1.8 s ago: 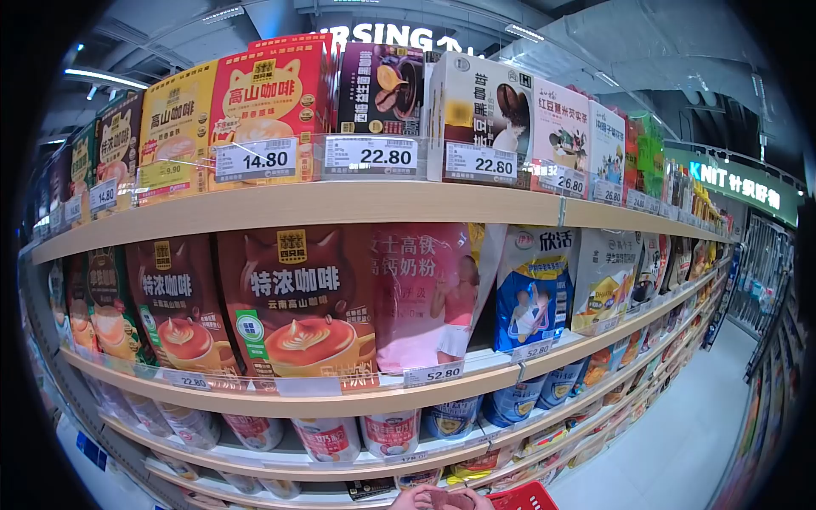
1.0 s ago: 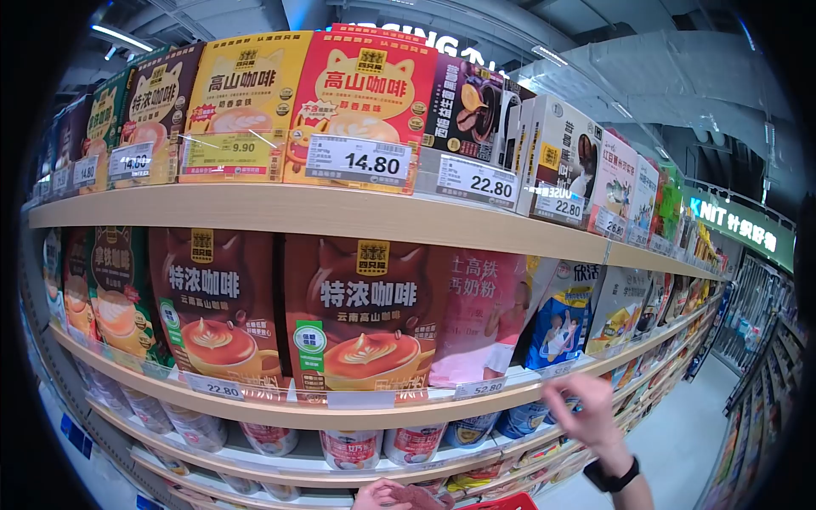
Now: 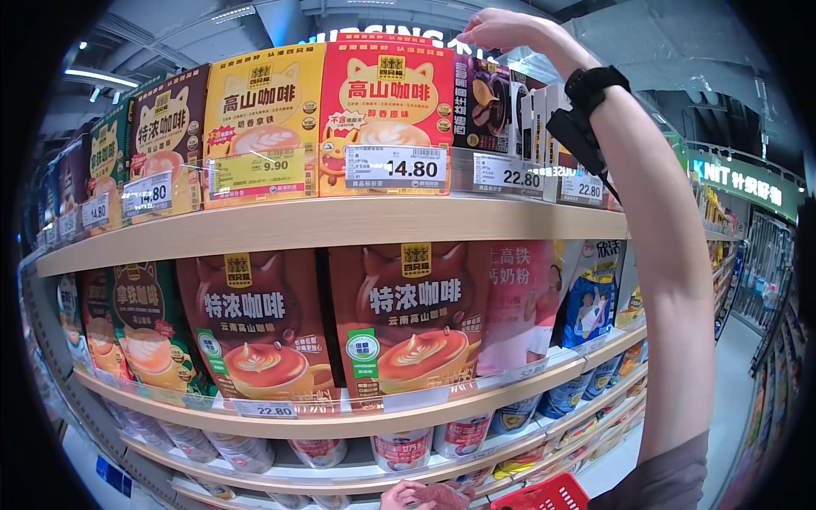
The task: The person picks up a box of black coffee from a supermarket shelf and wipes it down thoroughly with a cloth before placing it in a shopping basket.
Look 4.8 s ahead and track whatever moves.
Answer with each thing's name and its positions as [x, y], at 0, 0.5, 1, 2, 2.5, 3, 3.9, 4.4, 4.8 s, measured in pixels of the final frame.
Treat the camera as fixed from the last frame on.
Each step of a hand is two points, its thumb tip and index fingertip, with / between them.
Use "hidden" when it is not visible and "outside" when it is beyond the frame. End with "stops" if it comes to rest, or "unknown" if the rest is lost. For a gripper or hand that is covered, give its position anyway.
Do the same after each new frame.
black and purple coffee box: [483, 107] [483, 111] [490, 107] [504, 82] hidden hidden [625, 335] [531, 470] [523, 474]
pinkish-brown cloth: [441, 497] [437, 495] [445, 495] [455, 499] hidden hidden [500, 495] [495, 500] [506, 498]
right hand: [460, 44]/[470, 38] [455, 72]/[450, 60] [472, 87]/[462, 68] [480, 47]/[478, 20] unknown

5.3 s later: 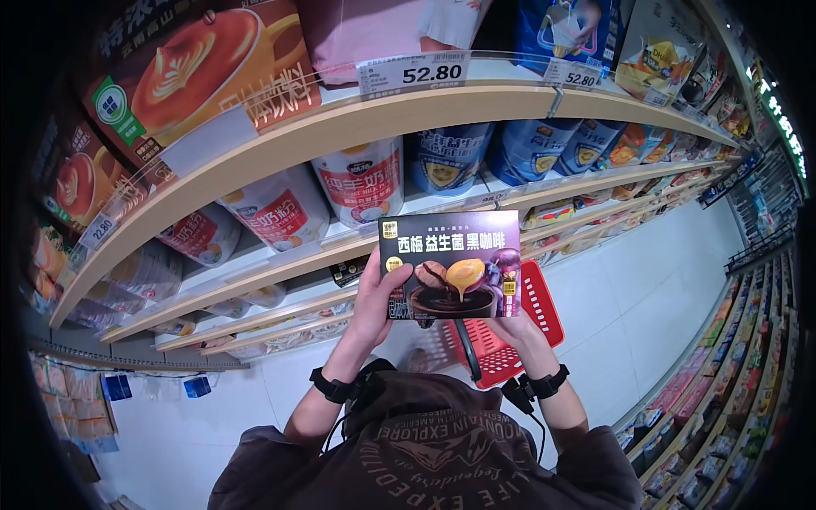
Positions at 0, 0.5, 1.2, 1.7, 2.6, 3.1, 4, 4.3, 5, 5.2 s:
black and purple coffee box: [450, 265] [459, 268] [452, 261] [456, 257] [440, 257] [447, 264] [436, 259] stops
pinkish-brown cloth: [426, 323] hidden hidden hidden hidden [489, 321] [521, 269] [521, 268] [517, 296] [519, 263]
left hand: [406, 266]/[406, 237] [417, 264]/[415, 239] [396, 257]/[413, 247] [401, 255]/[414, 243] [390, 253]/[391, 228] [394, 255]/[394, 231] [369, 256]/[374, 225] [363, 251]/[369, 223] stops
right hand: [487, 271]/[461, 264] [479, 308]/[462, 298] [461, 302]/[468, 253] [469, 276]/[490, 235] [523, 240]/[479, 232] [506, 266]/[476, 261] [490, 268]/[490, 235] [533, 246]/[498, 232] [515, 263]/[493, 230] [501, 259]/[502, 216]

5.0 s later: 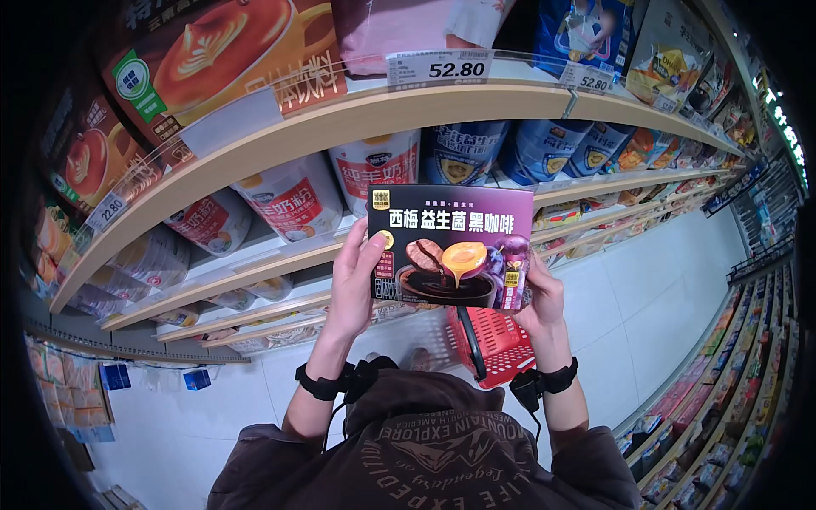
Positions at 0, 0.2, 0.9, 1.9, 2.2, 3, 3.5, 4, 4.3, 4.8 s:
pinkish-brown cloth: [529, 291] [532, 259] [534, 265] [539, 259] [546, 253] [549, 262] [534, 252] [541, 251] [543, 253] [521, 265]
left hand: [378, 236]/[385, 212] [381, 238]/[385, 212] [378, 235]/[394, 214] [390, 244]/[397, 212] [393, 248]/[393, 216] [392, 265]/[386, 225] [375, 241]/[360, 199] [346, 235]/[398, 231] [349, 232]/[404, 233] [342, 229]/[409, 248]
right hand: [528, 258]/[507, 225] [514, 254]/[515, 212] [518, 243]/[512, 217] [525, 243]/[514, 218] [517, 251]/[518, 220] [514, 275]/[518, 239] [503, 267]/[523, 217] [506, 264]/[510, 233] [507, 265]/[514, 234] [504, 260]/[516, 236]

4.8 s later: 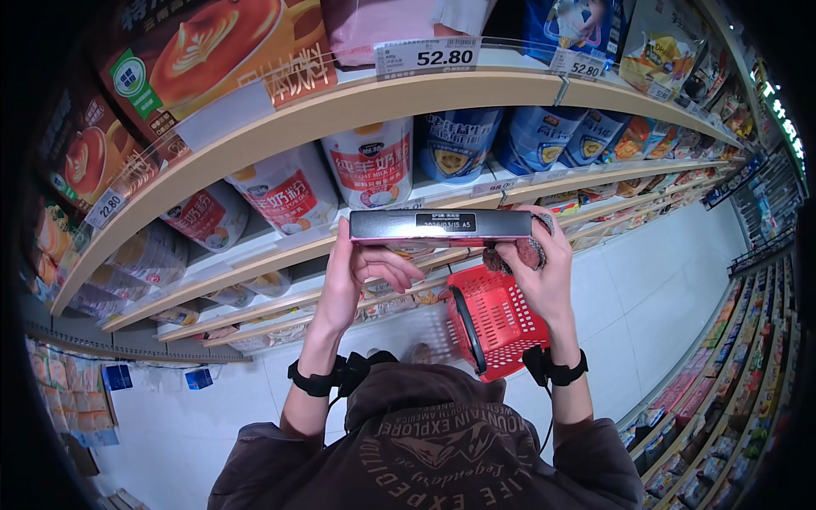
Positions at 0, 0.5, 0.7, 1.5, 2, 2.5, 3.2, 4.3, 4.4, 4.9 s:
black and purple coffee box: [440, 226] [443, 194] [445, 183] [447, 196] [460, 191] [467, 194] [475, 197] [440, 205] [443, 205] [454, 208]
pinkish-brown cloth: [516, 252] [527, 227] [536, 219] [542, 226] [483, 237] [475, 233] [474, 250] [520, 247] [525, 247] [537, 250]
left hand: [334, 218]/[403, 237] [315, 188]/[404, 212] [301, 182]/[405, 213] [395, 218]/[372, 161] [397, 211]/[385, 178] [399, 214]/[376, 180] [410, 214]/[389, 163] [376, 185]/[379, 159] [370, 185]/[376, 158] [375, 196]/[381, 160]
right hand: [499, 247]/[511, 223] [508, 218]/[520, 191] [515, 208]/[527, 181] [509, 220]/[526, 191] [498, 222]/[505, 201] [480, 221]/[485, 208] [472, 244]/[480, 225] [500, 226]/[490, 223] [503, 224]/[494, 223] [516, 230]/[509, 231]

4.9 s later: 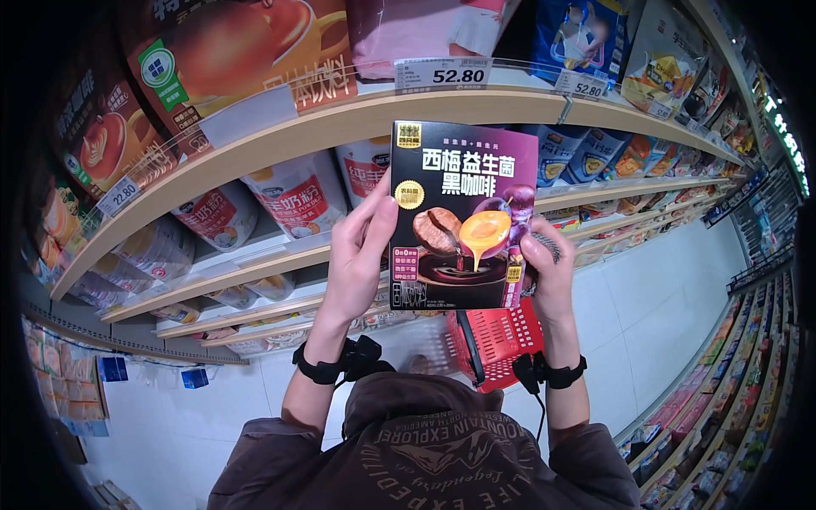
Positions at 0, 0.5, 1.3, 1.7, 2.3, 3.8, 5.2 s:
black and purple coffee box: [462, 217] [465, 218] [463, 220] [458, 209] [484, 213] [476, 227] [477, 226]
pinkish-brown cloth: [538, 259] [538, 260] [541, 253] [533, 245] [517, 248] [524, 255] [500, 254]
left hand: [389, 202]/[395, 170] [386, 209]/[388, 168] [399, 210]/[396, 176] [434, 240]/[410, 180] [473, 265]/[460, 194] [460, 256]/[473, 215] [474, 292]/[465, 205]
right hand: [519, 239]/[512, 241] [516, 248]/[512, 240] [520, 234]/[514, 237] [515, 230]/[520, 217] [478, 257]/[506, 200] [504, 226]/[490, 217] [493, 218]/[478, 229]

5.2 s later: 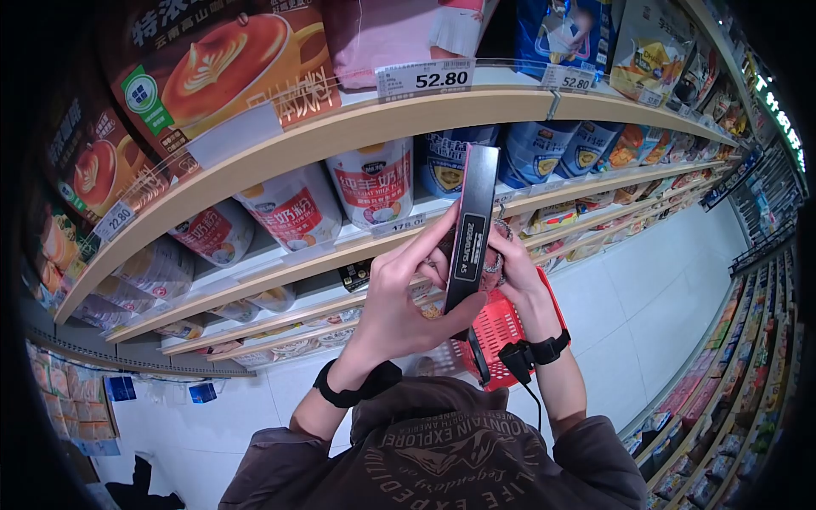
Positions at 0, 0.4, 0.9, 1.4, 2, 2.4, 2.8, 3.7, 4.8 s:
black and purple coffee box: [471, 229] [471, 228] [443, 205] [446, 234] [467, 233] [469, 255] [481, 257] [465, 229] [469, 200]
pinkish-brown cloth: [496, 255] [522, 249] [521, 228] [523, 234] [525, 223] [512, 251] [533, 217] [504, 212] [511, 182]
left hand: [470, 297]/[456, 210] [428, 257]/[421, 229] [423, 236]/[407, 212] [419, 231]/[414, 200] [381, 216]/[428, 218] [385, 227]/[419, 211] [424, 273]/[426, 243] [471, 290]/[447, 251] [487, 279]/[452, 235]
right hand: [486, 220]/[473, 231] [497, 247]/[502, 216] [495, 221]/[513, 201] [500, 247]/[496, 220] [500, 245]/[508, 217] [476, 283]/[485, 247] [516, 251]/[521, 221] [481, 220]/[484, 172] [481, 186]/[483, 142]

